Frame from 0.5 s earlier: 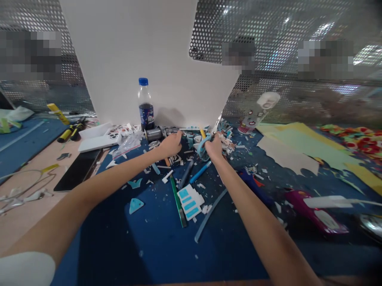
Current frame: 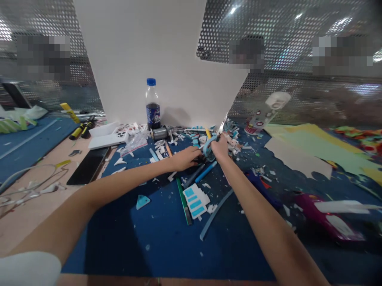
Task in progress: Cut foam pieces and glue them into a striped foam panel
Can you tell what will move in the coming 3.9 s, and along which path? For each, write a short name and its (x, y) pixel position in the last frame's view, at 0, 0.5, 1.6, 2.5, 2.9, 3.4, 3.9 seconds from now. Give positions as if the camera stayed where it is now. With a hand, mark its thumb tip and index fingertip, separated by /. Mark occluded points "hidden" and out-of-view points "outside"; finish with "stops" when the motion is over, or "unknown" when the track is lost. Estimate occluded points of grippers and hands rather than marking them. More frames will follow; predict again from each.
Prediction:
light blue scissors: (211, 142) (213, 142) (223, 132) (229, 125) (230, 125) (227, 125) hidden
yellow pen: (208, 133) (209, 133) (217, 122) (222, 114) (223, 113) (220, 114) hidden
left hand: (195, 162)/(199, 159) (177, 155)/(179, 147) (173, 151)/(172, 145) (182, 148)/(181, 142) (173, 147)/(172, 141) (184, 147)/(186, 141) (180, 150)/(181, 144)
right hand: (210, 135)/(213, 133) (211, 134)/(214, 133) (219, 131)/(221, 130) (227, 127)/(227, 122) (228, 126)/(228, 120) (224, 127)/(225, 122) unknown

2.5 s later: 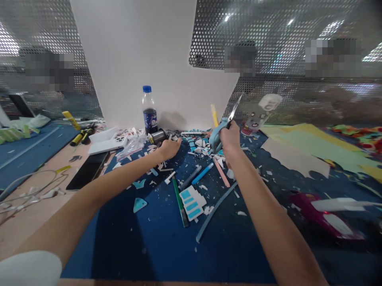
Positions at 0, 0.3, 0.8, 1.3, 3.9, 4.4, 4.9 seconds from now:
black wire spool: (158, 137) (158, 137) (158, 137) (158, 137) (163, 134) (192, 156) (190, 151)
left hand: (179, 151)/(178, 145) (170, 150)/(169, 144) (181, 150)/(183, 144) (176, 153)/(177, 147) (168, 137)/(165, 132) (192, 164)/(189, 149) (185, 148)/(184, 141)

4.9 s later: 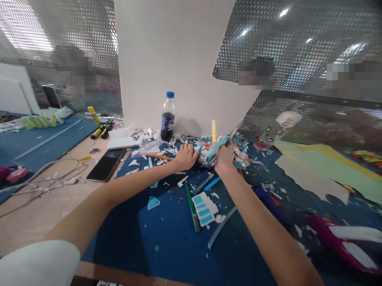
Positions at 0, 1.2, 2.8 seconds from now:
yellow pen: hidden (214, 137) (206, 141)
cola bottle with blue cap: (168, 118) (191, 123) (192, 125)
left hand: (198, 154)/(197, 148) (200, 126)/(192, 121) (176, 141)/(177, 136)

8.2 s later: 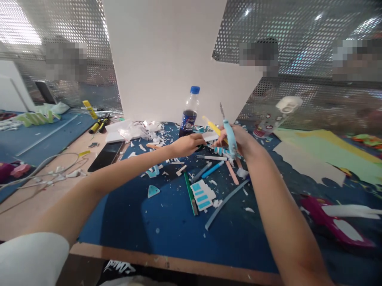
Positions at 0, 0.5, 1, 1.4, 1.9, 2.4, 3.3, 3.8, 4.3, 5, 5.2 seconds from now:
light blue scissors: (229, 133) (224, 140) (225, 148) (222, 153) (214, 162) stops
yellow pen: (213, 126) (211, 136) (211, 151) (203, 158) (203, 158) hidden hidden hidden hidden hidden hidden
black wire spool: (202, 146) (198, 146) (167, 123) (174, 126) (170, 126) stops
clear plastic bag: (134, 130) (134, 130) (134, 130) (134, 130) (134, 130) (134, 130) (178, 139) (201, 153) (205, 147) (198, 147) (198, 147)
light blue pen: (152, 160) (152, 160) (152, 160) (152, 160) (152, 160) (152, 160) (152, 160) hidden hidden (185, 152) (183, 168)
orange pen: (155, 146) (155, 146) (155, 146) (155, 146) (157, 144) (156, 128) (168, 161) hidden hidden hidden hidden
left hand: (197, 146)/(205, 145) (196, 153)/(202, 142) (169, 127)/(168, 119) (176, 125)/(174, 120) (161, 146)/(164, 141) (171, 141)/(177, 136) (167, 134)/(170, 122) (163, 163)/(162, 157) (164, 164)/(158, 163) (162, 187)/(160, 177) (149, 191)/(152, 180)
right hand: (216, 132)/(222, 135) (217, 137)/(217, 142) (218, 145)/(220, 142) (221, 154)/(216, 149) (215, 162)/(209, 152) (180, 135)/(179, 138) (182, 130)/(181, 127) (193, 144)/(199, 140) (197, 132)/(207, 134) (184, 158)/(188, 164) (186, 174)/(184, 172)

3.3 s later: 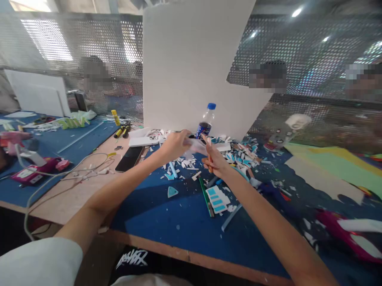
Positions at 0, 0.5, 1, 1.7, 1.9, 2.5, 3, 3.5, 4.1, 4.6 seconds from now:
clear plastic bag: (196, 147) (215, 161) (219, 156) (213, 154) stops
light blue pen: (173, 169) hidden hidden (203, 159) (199, 174) (203, 173) (208, 170) (221, 167) (223, 165) (227, 162)
blue foam triangle: (172, 191) (172, 191) (172, 191) (172, 191) (173, 190) (174, 194) (180, 201) (191, 216) stops
notched blue foam piece: (171, 176) (171, 176) (171, 176) (171, 176) (171, 176) (179, 178) (183, 189) (197, 186) (201, 182) (201, 182)
white foam scraps: (188, 164) (188, 164) (188, 164) (188, 164) (188, 164) (188, 164) (188, 164) (188, 164) (175, 151) (172, 150)
left hand: (188, 142)/(190, 132) (180, 168)/(178, 163) (181, 169)/(176, 167) (182, 188)/(179, 179) (170, 191)/(172, 182) (177, 200)/(179, 180) (186, 197)/(189, 185) (188, 180)/(197, 179) (194, 172)/(201, 163) (195, 171)/(201, 163)
right hand: (202, 140)/(199, 137) (208, 152)/(213, 150) (213, 141)/(221, 144) (201, 164)/(205, 169) (203, 179)/(200, 177) (207, 178)/(210, 181) (211, 176)/(214, 179) (216, 168)/(213, 170) (218, 167)/(216, 172) (221, 165)/(217, 170)

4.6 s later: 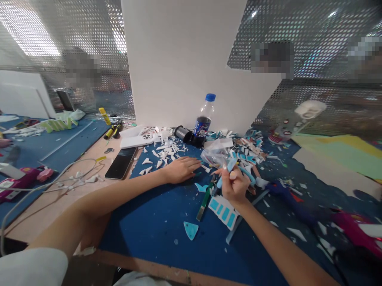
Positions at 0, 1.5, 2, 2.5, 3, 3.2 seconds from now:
white foam scraps: (167, 152) (159, 137) (158, 145) (157, 139) (159, 140) (162, 133)
left hand: (195, 174)/(201, 164) (178, 145)/(179, 140) (166, 210)/(184, 198) (174, 150)/(174, 147) (164, 153)/(160, 148) (171, 141)/(167, 136)

